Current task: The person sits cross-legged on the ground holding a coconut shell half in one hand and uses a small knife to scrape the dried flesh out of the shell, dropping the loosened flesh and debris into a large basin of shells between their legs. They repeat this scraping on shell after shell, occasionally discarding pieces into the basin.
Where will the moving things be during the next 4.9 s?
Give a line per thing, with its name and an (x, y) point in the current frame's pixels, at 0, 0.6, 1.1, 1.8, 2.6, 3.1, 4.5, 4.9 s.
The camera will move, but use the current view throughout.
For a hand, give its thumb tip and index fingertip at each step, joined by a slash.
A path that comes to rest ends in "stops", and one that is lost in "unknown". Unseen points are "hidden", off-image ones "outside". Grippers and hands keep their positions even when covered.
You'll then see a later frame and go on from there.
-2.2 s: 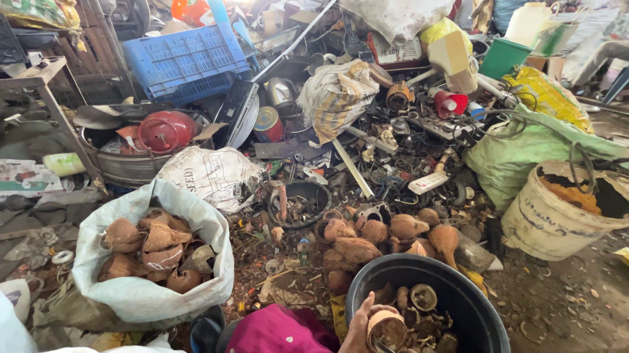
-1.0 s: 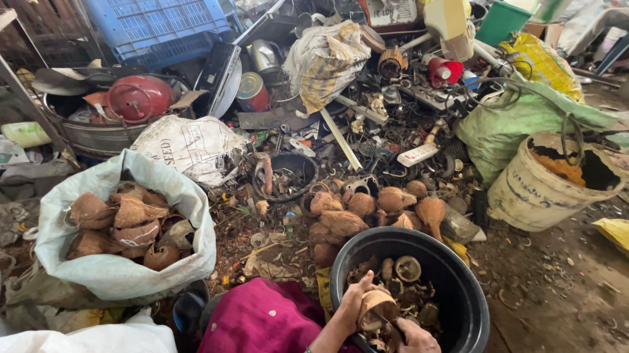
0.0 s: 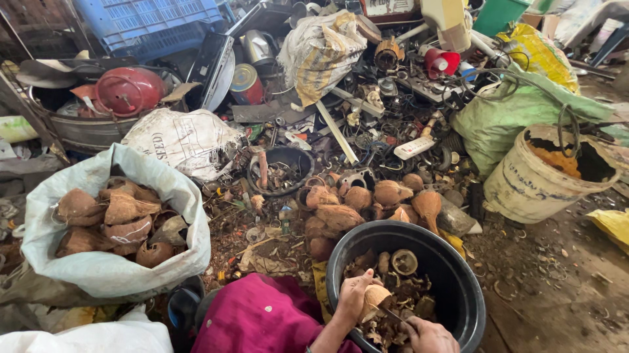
coconut shell half: (374, 301) (381, 305) (384, 309) (384, 307) (371, 271) (360, 285) (365, 301) (361, 295)
small metal knife: (394, 316) (398, 326) (406, 331) (399, 324) (423, 288) (374, 304) (369, 322) (376, 311)
left hand: (375, 258)/(392, 277) (389, 274)/(391, 284) (389, 279)/(390, 289) (386, 279)/(390, 289) (345, 236)/(380, 245) (336, 250)/(370, 259) (343, 266)/(371, 283) (341, 258)/(369, 275)
right hand: (393, 319)/(399, 312) (388, 325)/(389, 308) (400, 328)/(401, 316) (388, 314)/(393, 304) (440, 311)/(440, 302) (388, 317)/(399, 330) (388, 336)/(386, 339) (390, 326)/(392, 331)

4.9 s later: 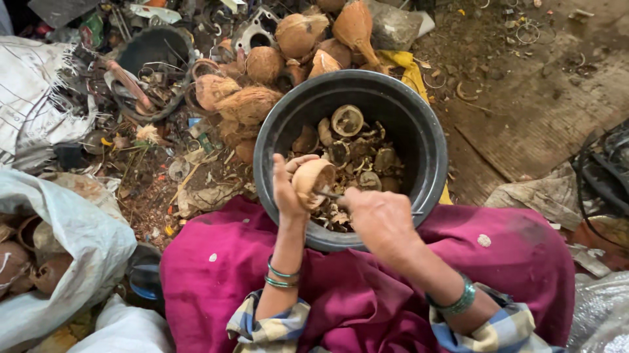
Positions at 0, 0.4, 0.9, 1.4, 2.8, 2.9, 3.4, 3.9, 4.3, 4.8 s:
coconut shell half: (313, 182) (308, 188) (320, 197) (314, 179) (308, 188) (310, 192) (310, 187) (308, 179) (312, 192) (308, 180)
small metal knife: (331, 195) (323, 210) (334, 215) (325, 204) (327, 215) (330, 218) (318, 213) (318, 207) (325, 211) (317, 206)
left hand: (273, 156)/(314, 156) (267, 156)/(312, 159) (283, 160)/(329, 172) (277, 152)/(313, 154) (268, 159)/(310, 160) (272, 158)/(315, 166) (267, 156)/(313, 159) (259, 157)/(303, 154) (274, 157)/(319, 168) (275, 154)/(308, 156)
right hand: (350, 204)/(355, 206) (342, 216)/(349, 216) (353, 222)/(353, 223) (340, 212)/(343, 212) (340, 222)/(348, 224) (351, 224)/(351, 225) (338, 224)/(337, 225) (339, 214)/(342, 215) (346, 214)/(345, 213) (337, 214)/(335, 214)

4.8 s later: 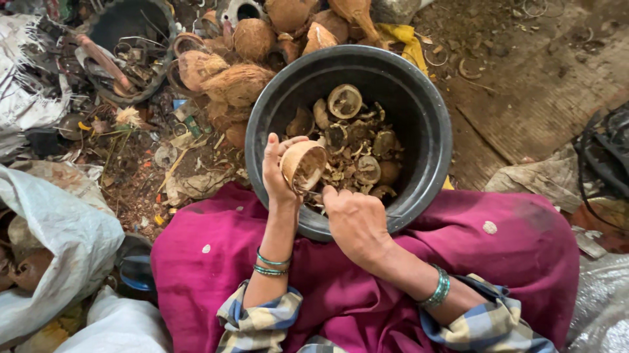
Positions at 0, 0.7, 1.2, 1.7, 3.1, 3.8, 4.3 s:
coconut shell half: (304, 166) (291, 162) (297, 165) (305, 170) (325, 163) (301, 164) (301, 181)
small metal knife: (313, 193) (306, 193) (309, 183) (319, 196) (343, 174) (321, 177) (332, 205)
left hand: (268, 138)/(303, 140) (248, 145)/(283, 137) (254, 140)/(293, 138) (262, 139)/(304, 141) (318, 137)/(333, 135) (271, 151)/(294, 133) (273, 160)/(302, 151)
right hand: (335, 201)/(333, 201) (328, 201)/(328, 201) (322, 190)/(330, 191) (341, 202)/(347, 205) (365, 181)/(359, 179) (339, 185)/(345, 186) (358, 211)/(354, 207)

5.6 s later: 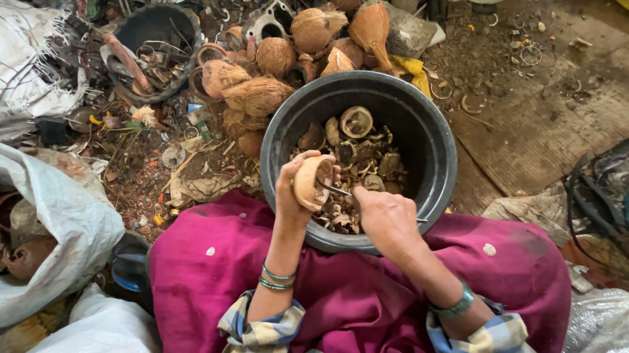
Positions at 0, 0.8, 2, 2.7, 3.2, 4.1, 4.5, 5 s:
coconut shell half: (314, 182) (316, 187) (332, 184) (330, 188) (331, 189) (331, 187) (332, 181) (319, 187)
small metal knife: (338, 191) (344, 218) (345, 208) (336, 214) (337, 216) (340, 220) (335, 214) (337, 211)
left hand: (295, 162)/(316, 153) (296, 158)/(323, 158) (316, 160)/(341, 160) (315, 168)/(338, 161) (318, 167)/(338, 162) (332, 172)/(336, 170) (328, 165)/(325, 162) (292, 150)/(327, 160)
right hand: (361, 201)/(362, 201) (367, 226)/(365, 225) (372, 211)/(368, 212) (366, 222)/(357, 217) (361, 226)/(357, 219) (357, 225)/(355, 226) (350, 217)/(350, 219) (357, 217)/(364, 217)

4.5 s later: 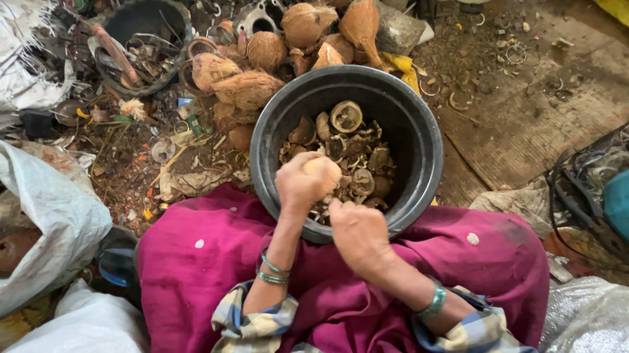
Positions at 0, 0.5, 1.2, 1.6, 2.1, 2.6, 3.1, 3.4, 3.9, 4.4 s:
coconut shell half: (322, 176) (310, 181) (315, 186) (316, 186) (321, 188) (298, 172) (312, 185) (318, 192) (305, 178) (301, 175)
small metal knife: (325, 207) (327, 204) (326, 207) (326, 208) (322, 211) (310, 202) (317, 209) (325, 216) (312, 210) hidden
left hand: (318, 159)/(315, 156) (282, 144)/(317, 154) (288, 144)/(327, 164) (289, 144)/(328, 165) (299, 148)/(329, 171) (254, 146)/(300, 147) (268, 144)/(321, 161) (278, 149)/(328, 172) (250, 151)/(306, 154) (253, 154)/(298, 152)
right hand: (340, 210)/(340, 212) (347, 209)/(353, 210) (346, 212)/(350, 213) (343, 214)/(348, 214) (341, 217)/(342, 218) (329, 212)/(328, 212) (346, 215)/(343, 215) (347, 224)/(342, 223) (332, 220)/(330, 220) (337, 218)/(331, 217)

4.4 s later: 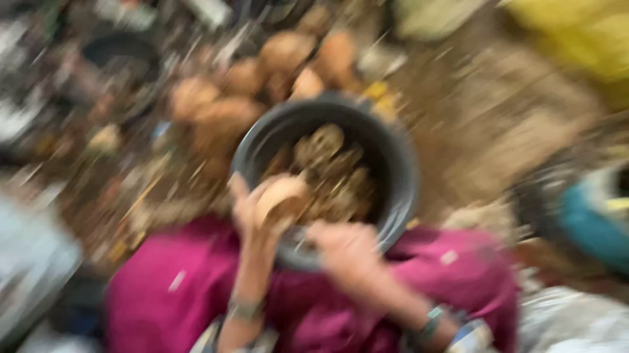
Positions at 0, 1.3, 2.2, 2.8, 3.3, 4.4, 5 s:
coconut shell half: (282, 201) (284, 189) (301, 209) (299, 201) (289, 194) (295, 208) (296, 201)
small metal knife: hidden (298, 215) (308, 233) (307, 227) (297, 218) (309, 231) (302, 230)
left hand: (233, 182)/(278, 178) (229, 170)/(281, 163) (268, 175)/(308, 184) (279, 169)/(305, 181) (259, 157)/(294, 167) (254, 171)/(300, 181) (264, 171)/(301, 181)
right hand: (320, 244)/(314, 243) (312, 226)/(315, 226) (327, 239)/(332, 237) (323, 234)/(326, 234) (308, 227)/(313, 224) (337, 242)/(332, 238) (326, 244)/(322, 244)

